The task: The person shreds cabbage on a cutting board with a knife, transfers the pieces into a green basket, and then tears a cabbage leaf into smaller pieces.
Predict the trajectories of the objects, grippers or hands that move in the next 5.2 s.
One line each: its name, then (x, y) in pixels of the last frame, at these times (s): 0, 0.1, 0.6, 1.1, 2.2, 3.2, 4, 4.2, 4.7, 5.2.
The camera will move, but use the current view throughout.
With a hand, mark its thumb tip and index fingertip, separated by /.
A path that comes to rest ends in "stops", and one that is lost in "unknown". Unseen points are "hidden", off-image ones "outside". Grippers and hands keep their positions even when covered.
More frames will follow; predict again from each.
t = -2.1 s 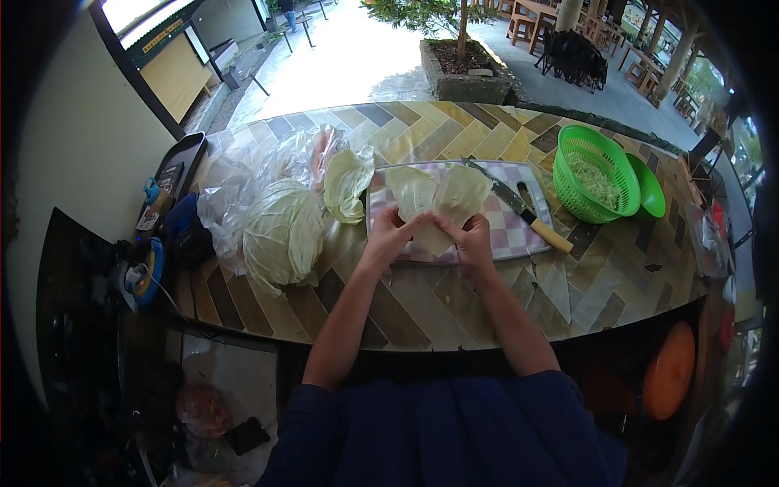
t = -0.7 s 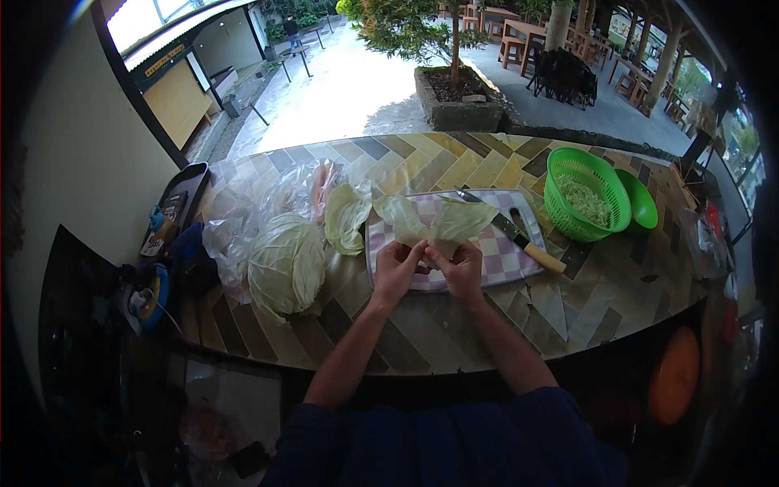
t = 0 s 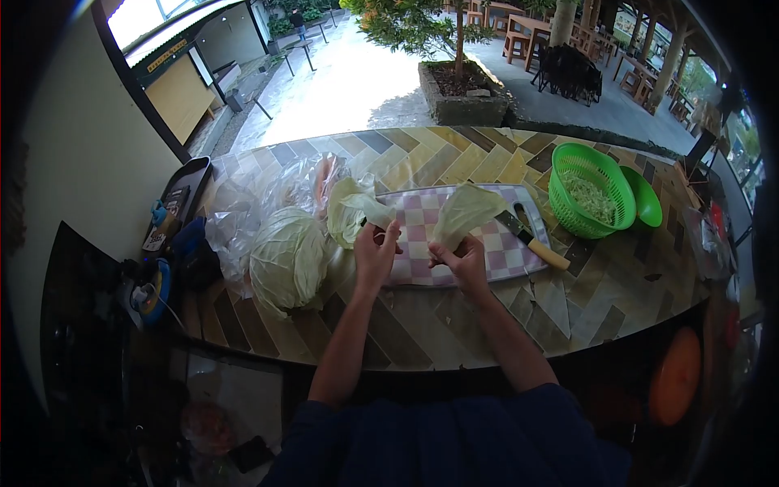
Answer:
large pale cabbage leaf piece: (463, 213) (459, 211) (429, 221) (447, 242) (434, 222) (455, 223) (432, 221) (426, 224) (443, 257) (448, 245)
small pale cabbage leaf piece: (369, 209) (355, 201) (354, 213) stops
left hand: (397, 222)/(394, 225) (393, 227)/(378, 223) (412, 227)/(407, 219) (439, 235)/(432, 222) (438, 209)/(435, 215) (420, 206)/(424, 192) (415, 208)/(430, 204) (417, 211)/(426, 210) (456, 240)/(453, 239) (452, 219)/(459, 227)
right hand: (431, 245)/(435, 237) (434, 241)/(441, 231) (421, 253)/(421, 240) (454, 233)/(460, 219) (466, 223)/(475, 204) (454, 236)/(460, 224) (441, 250)/(447, 239) (431, 260)/(438, 244) (458, 225)/(461, 223) (471, 219)/(469, 222)

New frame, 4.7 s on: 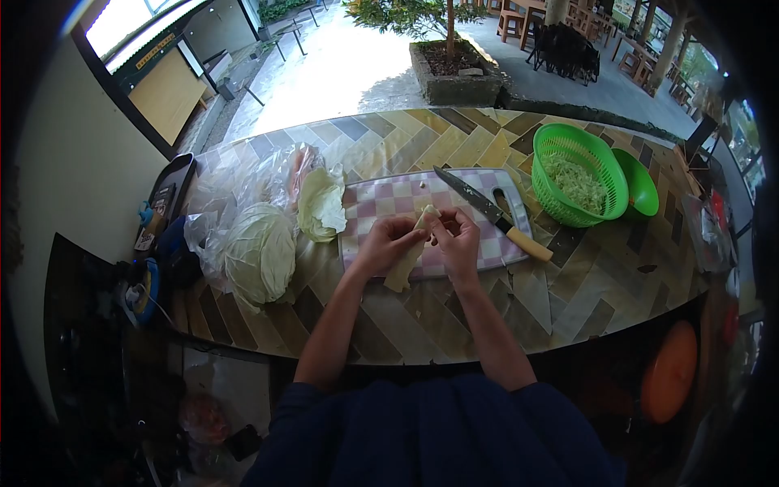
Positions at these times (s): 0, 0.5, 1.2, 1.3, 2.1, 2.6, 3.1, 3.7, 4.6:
large pale cabbage leaf piece: (410, 250) (414, 237) (420, 237) (423, 235) (411, 225) (408, 228) stops
kitchen knife with wooden handle: (497, 217) (497, 217) (497, 217) (497, 217) (492, 213) (472, 245) (458, 238) (464, 236) (456, 234)
left hand: (423, 232)/(423, 230) (417, 210)/(427, 218) (433, 223)/(430, 213) (434, 219)/(433, 211) (434, 228)/(438, 220) (443, 240)/(445, 220) stops
right hand: (425, 216)/(430, 213) (438, 210)/(437, 213) (436, 211)/(439, 220) (439, 213)/(445, 214) (502, 234)/(495, 214) (482, 267)/(472, 237) (473, 282)/(464, 245) (477, 269)/(468, 237) (468, 270)/(459, 235)

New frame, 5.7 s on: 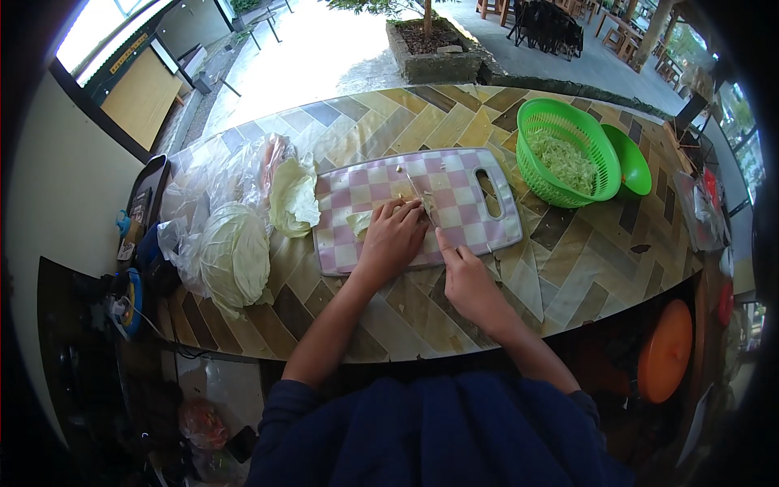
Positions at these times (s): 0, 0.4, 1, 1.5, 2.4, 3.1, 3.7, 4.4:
right hand: (449, 267)/(441, 230) (450, 263)/(439, 225) (452, 269)/(444, 233) (449, 273)/(438, 233) (448, 274)/(440, 237) (455, 251)/(447, 219) (448, 270)/(439, 235) (454, 253)/(446, 223)

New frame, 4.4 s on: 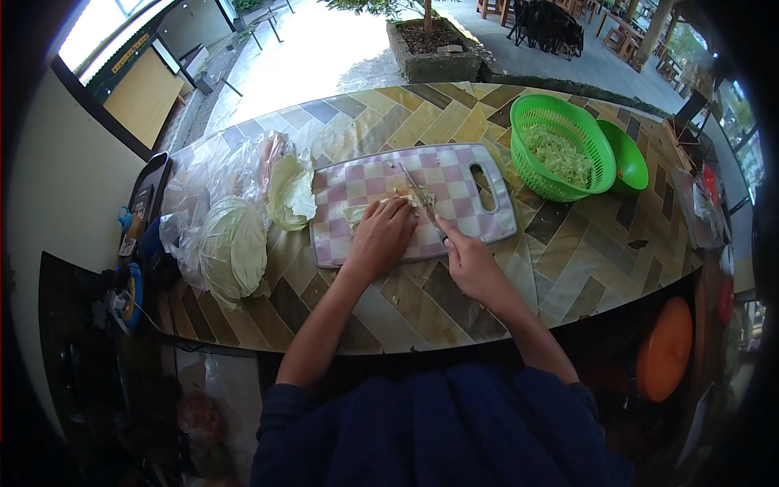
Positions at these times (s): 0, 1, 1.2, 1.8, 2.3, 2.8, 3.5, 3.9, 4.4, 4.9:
kitchen knife with wooden handle: (436, 220) (420, 220) (423, 214) (433, 229) (421, 215) (424, 225) (417, 215) (423, 225) (415, 214) (425, 222)
right hand: (447, 245)/(440, 216) (431, 257)/(423, 220) (437, 250)/(428, 215) (450, 260)/(437, 228) (439, 249)/(424, 214) (435, 258)/(428, 222) (427, 250)/(421, 216) (436, 258)/(426, 225) (431, 247)/(418, 215) (436, 250)/(428, 217)

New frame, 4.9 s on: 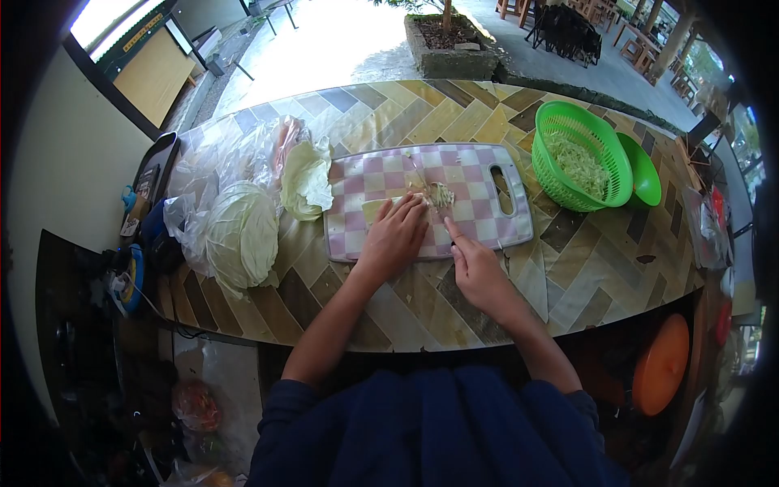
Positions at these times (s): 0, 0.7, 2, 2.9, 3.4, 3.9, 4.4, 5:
kitchen knife with wooden handle: (446, 222) (433, 217) (456, 242) (455, 231) (442, 239) (444, 233) (453, 232) (450, 236)
left hand: (424, 226)/(422, 204) (422, 222)/(419, 202) (416, 220)/(416, 201) (412, 215)/(417, 201) (416, 218)/(417, 201) (412, 219)/(416, 201) stops
right hand: (454, 251)/(449, 217) (436, 255)/(436, 218) (470, 279)/(459, 244) (467, 266)/(460, 229) (455, 285)/(447, 241) (458, 276)/(447, 233) (464, 266)/(457, 228) (465, 272)/(452, 236)

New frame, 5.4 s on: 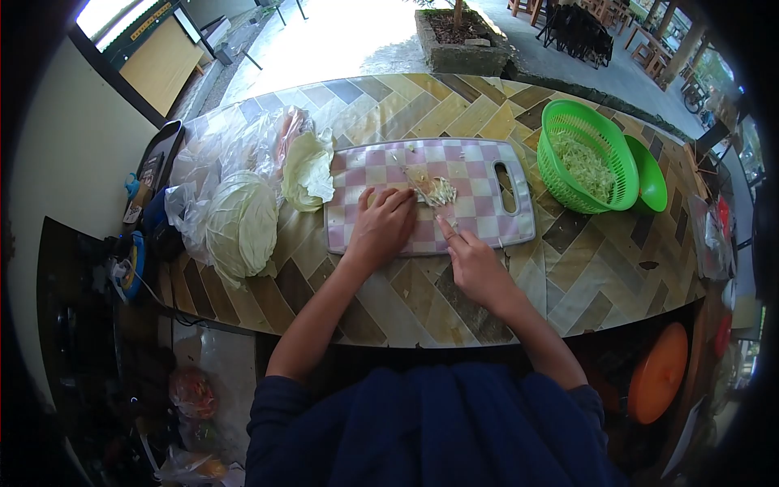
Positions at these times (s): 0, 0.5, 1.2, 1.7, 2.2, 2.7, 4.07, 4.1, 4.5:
kitchen knife with wooden handle: (438, 217) (444, 227) (431, 215) (442, 232) (431, 220) (442, 224) (439, 231) stops
right hand: (453, 256)/(440, 218) (455, 263)/(448, 226) (441, 262)/(434, 219) (453, 269)/(444, 231) (453, 264)/(436, 222) (452, 261)/(446, 222) (450, 265)/(443, 228) (450, 267)/(442, 229) (454, 273)/(440, 232)

